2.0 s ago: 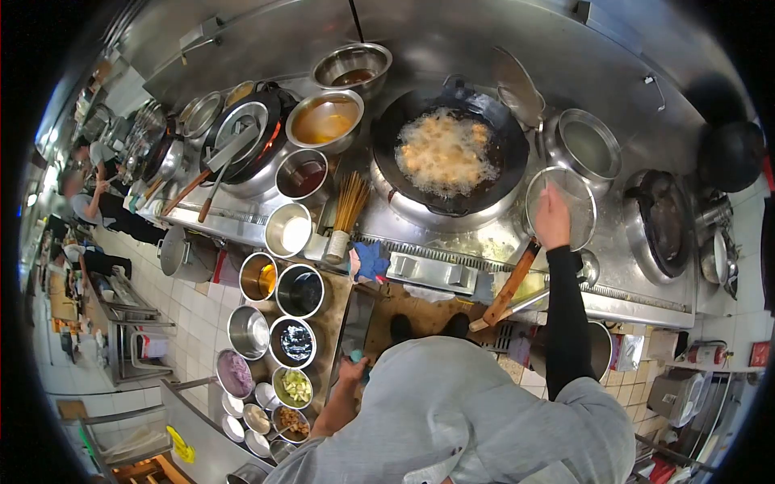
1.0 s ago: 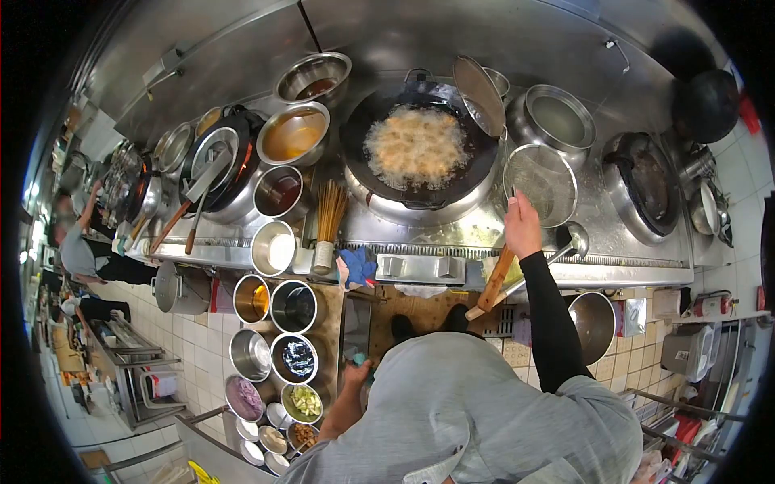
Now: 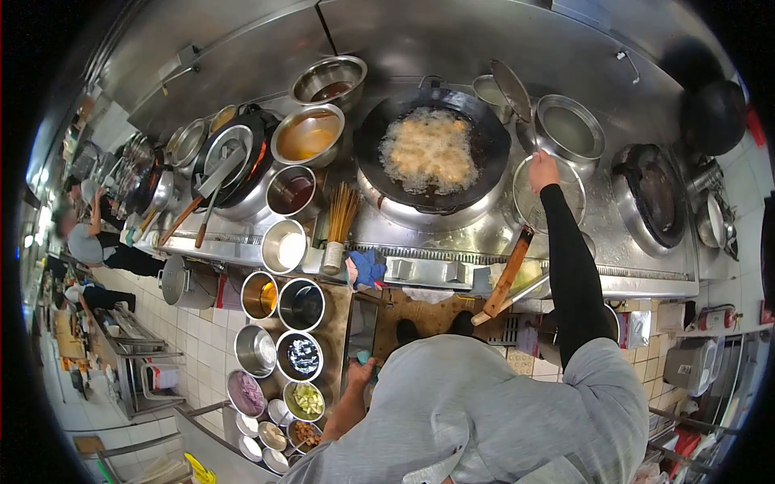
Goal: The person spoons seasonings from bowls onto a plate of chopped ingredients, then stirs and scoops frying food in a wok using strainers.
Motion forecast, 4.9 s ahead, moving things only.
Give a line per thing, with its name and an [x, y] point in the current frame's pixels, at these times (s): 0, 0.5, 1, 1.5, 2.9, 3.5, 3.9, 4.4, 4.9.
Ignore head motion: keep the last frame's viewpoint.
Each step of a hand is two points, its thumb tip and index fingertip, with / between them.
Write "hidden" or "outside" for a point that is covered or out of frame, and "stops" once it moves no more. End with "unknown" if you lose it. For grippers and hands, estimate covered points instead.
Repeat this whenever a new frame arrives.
wire-handled mesh skimmer: [512, 91] [443, 117] [442, 145] [409, 130] [552, 197] stops
left hand: [376, 359]/[357, 358] [376, 367]/[360, 367] [379, 349]/[362, 350] [380, 350]/[362, 348] [390, 362]/[366, 350] [370, 373]/[366, 353] stops
right hand: [537, 156]/[535, 154] [486, 212]/[483, 204] [495, 254]/[489, 243] [478, 244]/[475, 231] [512, 386]/[518, 382] [480, 464]/[487, 462] [475, 483]/[484, 483] outside outside

